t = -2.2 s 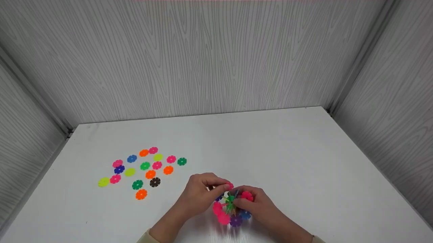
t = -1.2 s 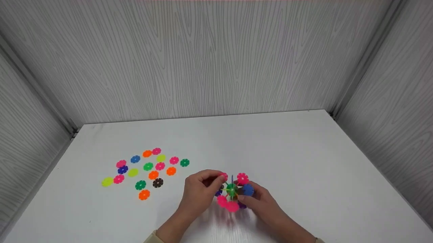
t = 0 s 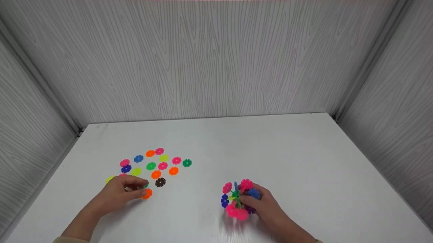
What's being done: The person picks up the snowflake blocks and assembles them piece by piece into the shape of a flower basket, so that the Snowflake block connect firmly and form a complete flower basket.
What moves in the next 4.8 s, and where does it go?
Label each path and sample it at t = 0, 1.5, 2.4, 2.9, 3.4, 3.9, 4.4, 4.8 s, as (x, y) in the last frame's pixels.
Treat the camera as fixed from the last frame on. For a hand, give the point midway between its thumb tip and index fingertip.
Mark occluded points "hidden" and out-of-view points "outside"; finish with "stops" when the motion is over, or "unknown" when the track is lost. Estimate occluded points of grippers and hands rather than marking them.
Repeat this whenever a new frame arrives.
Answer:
multicolored snowflake block basket: (239, 200) (239, 207) (240, 209) (239, 210) (239, 200) (243, 191) (235, 189) (234, 190)
pink snowflake block: (227, 188) (223, 202) (223, 206) (224, 208) hidden hidden hidden hidden
orange snowflake block: (147, 194) (231, 188) (232, 191) (233, 192) (234, 182) (240, 177) (229, 180) (230, 191)
left hand: (146, 185) (229, 184) (232, 188) (232, 189) (232, 180) (234, 191) (228, 186) (227, 187)
right hand: (237, 186) (232, 191) (233, 194) (233, 193) (238, 184) (241, 180) (243, 176) (237, 185)

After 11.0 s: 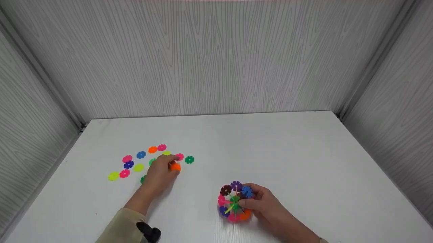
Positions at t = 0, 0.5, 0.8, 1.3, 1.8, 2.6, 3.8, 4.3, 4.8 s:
brown snowflake block: (226, 190) (224, 195) hidden hidden hidden hidden (221, 209) stops
orange snowflake block: (175, 167) (226, 180) (233, 187) (235, 189) (235, 192) (234, 188) (224, 197) stops
dark green snowflake block: (189, 159) (189, 159) (189, 159) (189, 159) (189, 159) (189, 159) (189, 159) (189, 162) (225, 180)
left hand: (176, 162) (224, 174) (233, 183) (235, 185) (233, 189) (233, 186) (188, 154) (192, 159) (224, 176)

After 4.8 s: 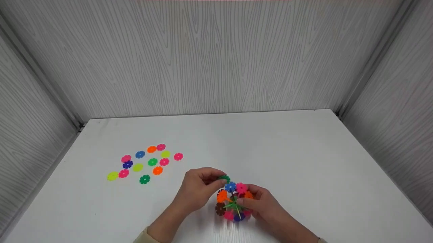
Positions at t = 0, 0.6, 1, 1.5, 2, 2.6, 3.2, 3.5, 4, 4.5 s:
brown snowflake block: (220, 209) (221, 210) (222, 212) (223, 210) (222, 208) (226, 212) (226, 213) (225, 213) (225, 216) (227, 219)
orange snowflake block: (222, 196) (223, 200) (223, 202) (225, 201) (224, 198) (222, 200) (222, 202) (221, 202) (221, 205) (221, 208)
dark green snowflake block: (225, 179) (230, 185) (230, 186) (232, 185) (231, 183) (226, 187) (225, 188) (224, 189) (223, 192) (223, 197)
dark green snowflake block: (145, 180) (145, 180) (145, 180) (145, 180) (145, 180) (145, 180) (146, 177) (147, 175) (221, 178) (231, 186)
left hand: (224, 175) (230, 182) (230, 183) (231, 183) (230, 180) (186, 159) (146, 174) (150, 173) (217, 172) (230, 181)

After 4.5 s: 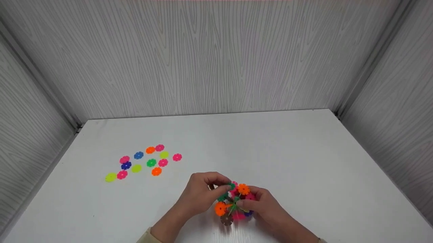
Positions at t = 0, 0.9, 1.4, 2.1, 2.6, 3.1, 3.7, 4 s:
multicolored snowflake block basket: (234, 203) (236, 205) (238, 197) (239, 196) (239, 196) (238, 197) stops
brown snowflake block: (227, 219) (228, 221) (238, 213) (240, 212) (241, 212) (240, 214) stops
orange snowflake block: (221, 209) (222, 211) (227, 207) (230, 208) (230, 208) (229, 210) stops
left hand: (230, 182) (231, 185) (226, 181) (226, 180) (227, 181) (169, 158) (112, 169) (111, 169)
right hand: (232, 191) (233, 192) (237, 183) (237, 183) (237, 183) (238, 186) stops

